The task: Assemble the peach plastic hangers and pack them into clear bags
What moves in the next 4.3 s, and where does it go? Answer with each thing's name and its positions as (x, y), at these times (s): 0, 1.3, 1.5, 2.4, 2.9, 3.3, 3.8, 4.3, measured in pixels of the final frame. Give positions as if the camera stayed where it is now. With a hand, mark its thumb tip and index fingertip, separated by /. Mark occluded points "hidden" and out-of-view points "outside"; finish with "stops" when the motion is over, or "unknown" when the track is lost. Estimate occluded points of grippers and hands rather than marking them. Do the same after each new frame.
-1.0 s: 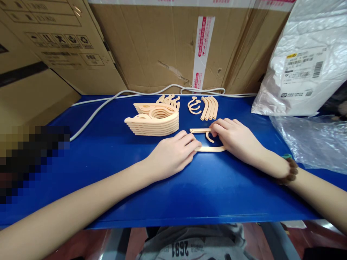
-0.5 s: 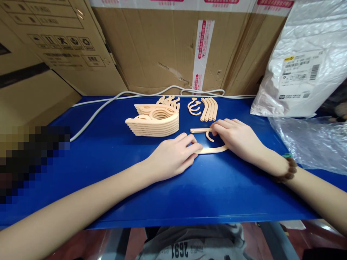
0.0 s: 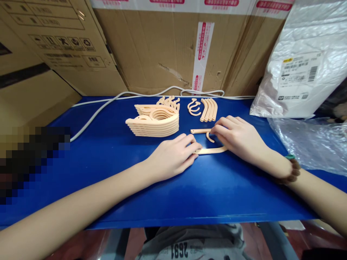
peach folding hanger body with hook: (213, 142) (217, 135) (217, 135) (218, 137) (216, 136) (217, 136) (219, 136) (220, 133)
curved peach hanger extension arm: (163, 102) (163, 102) (163, 102) (163, 102) (164, 102) (173, 76) (182, 104) (194, 139)
left hand: (198, 153)/(199, 149) (196, 151)/(193, 151) (197, 150)/(196, 147) (175, 96)/(164, 94) (170, 102)/(164, 101) (172, 64)/(168, 67) (204, 132)/(199, 133) (193, 141)/(191, 142)
right hand: (214, 134)/(215, 134) (205, 153)/(206, 148) (205, 153)/(205, 149) (204, 153)/(201, 148) (205, 153)/(202, 148) (205, 153)/(201, 148) (206, 150)/(207, 149) (206, 147)/(210, 148)

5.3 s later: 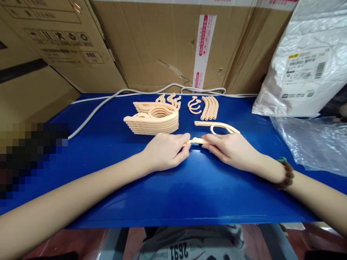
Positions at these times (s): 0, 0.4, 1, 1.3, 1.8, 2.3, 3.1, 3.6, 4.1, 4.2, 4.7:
peach folding hanger body with hook: (218, 132) (216, 134) (216, 132) (215, 132) (215, 134) (215, 133) (214, 135) (212, 138) (213, 137) stops
curved peach hanger extension arm: (190, 141) (187, 143) (187, 145) (187, 145) (187, 147) (189, 148) (190, 148) (191, 151) stops
left hand: (189, 145)/(183, 150) (187, 144)/(184, 146) (186, 145)/(183, 150) (191, 150)/(183, 148) stops
right hand: (204, 146)/(206, 147) (203, 149)/(201, 145) (204, 150)/(201, 144) (204, 150)/(200, 144) (204, 151)/(198, 145) (204, 152)/(200, 144) (205, 150)/(199, 146) (204, 154)/(198, 152) (204, 154)/(198, 148) stops

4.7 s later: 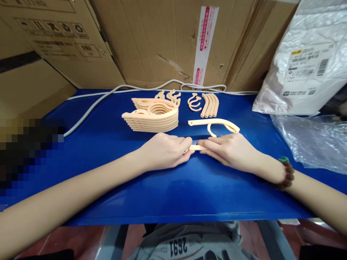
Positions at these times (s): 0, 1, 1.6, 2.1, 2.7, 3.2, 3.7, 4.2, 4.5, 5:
curved peach hanger extension arm: (189, 148) hidden hidden hidden hidden hidden (188, 132) (200, 140) stops
left hand: (193, 148)/(182, 150) (195, 149)/(184, 149) (196, 154)/(184, 152) (194, 147)/(185, 147) (192, 144)/(183, 144) (194, 159)/(186, 156) (189, 162)/(192, 159) (192, 150)/(192, 151) (191, 148)/(191, 150) (192, 153)/(195, 152)
right hand: (203, 151)/(199, 144) (205, 150)/(197, 143) (205, 153)/(197, 147) (205, 152)/(200, 142) (217, 127)/(218, 129) (216, 128)/(215, 129) stops

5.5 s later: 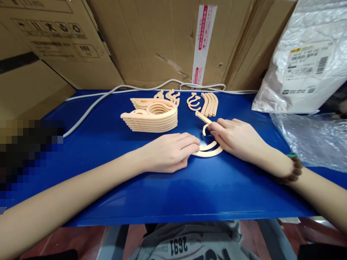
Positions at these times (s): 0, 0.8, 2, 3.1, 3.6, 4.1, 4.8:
peach folding hanger body with hook: (209, 136) (205, 141) (193, 155) (188, 149) stops
curved peach hanger extension arm: (206, 148) (202, 150) (185, 149) (191, 136) stops
left hand: (190, 153)/(197, 152) (189, 147)/(198, 146) (189, 150)/(190, 140) (185, 141)/(184, 141) (185, 141)/(184, 139) (182, 137)/(184, 139) (183, 137)/(183, 139)
right hand: (213, 133)/(211, 130) (209, 142)/(208, 140) (206, 159)/(199, 157) (203, 161)/(205, 157) (205, 139)/(205, 137) (184, 100)/(184, 98) (173, 95)/(176, 95)

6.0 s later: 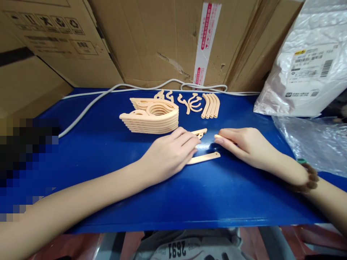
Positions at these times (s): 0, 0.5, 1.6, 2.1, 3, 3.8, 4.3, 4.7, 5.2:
peach folding hanger body with hook: (194, 149) (197, 147) (197, 145) (198, 145) (198, 146) (198, 147) (197, 149) (191, 156) (191, 156)
curved peach hanger extension arm: (218, 136) (220, 139) (221, 146) (220, 147) (217, 148) (219, 151) (226, 156) (224, 174) (222, 171)
left hand: (196, 149)/(198, 144) (202, 161)/(201, 155) (198, 154)/(202, 146) (201, 159)/(197, 154) (201, 157)/(199, 155) (200, 159)/(198, 156) (201, 160)/(196, 158) (193, 149)/(201, 143) (197, 152)/(200, 140)
right hand: (215, 140)/(227, 149) (214, 142)/(210, 137) (215, 149)/(221, 153) (216, 151)/(219, 150) (215, 151)/(219, 151) (214, 152)/(218, 148) (214, 159)/(221, 156) (214, 203)/(225, 175) (208, 186)/(217, 168)

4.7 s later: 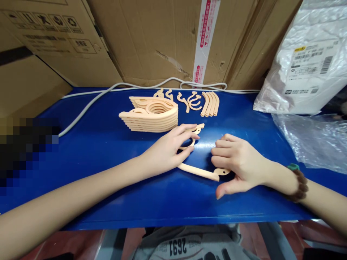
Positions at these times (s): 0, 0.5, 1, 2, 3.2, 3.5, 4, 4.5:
peach folding hanger body with hook: (191, 153) (191, 153) (190, 154) (190, 153) (195, 145) (196, 145) (199, 146) (208, 148)
curved peach hanger extension arm: (196, 131) (195, 129) (193, 129) (193, 127) (194, 129) (196, 130) (194, 135) (214, 141)
curved peach hanger extension arm: (223, 170) (221, 168) (220, 169) (202, 161) (199, 149) (200, 150) (205, 150) (203, 156)
left hand: (193, 147)/(201, 141) (197, 149)/(200, 138) (196, 146)/(198, 136) (192, 139)/(197, 132) (183, 139)/(201, 133) (184, 139)/(200, 134) (187, 139)/(198, 134) (191, 150)/(202, 134)
right hand: (213, 199)/(224, 172) (207, 183)/(217, 166) (205, 186)/(208, 159) (205, 188)/(202, 166) (218, 152)/(207, 146) (218, 148)/(209, 139) (219, 140)/(210, 135) (214, 146)/(210, 132)

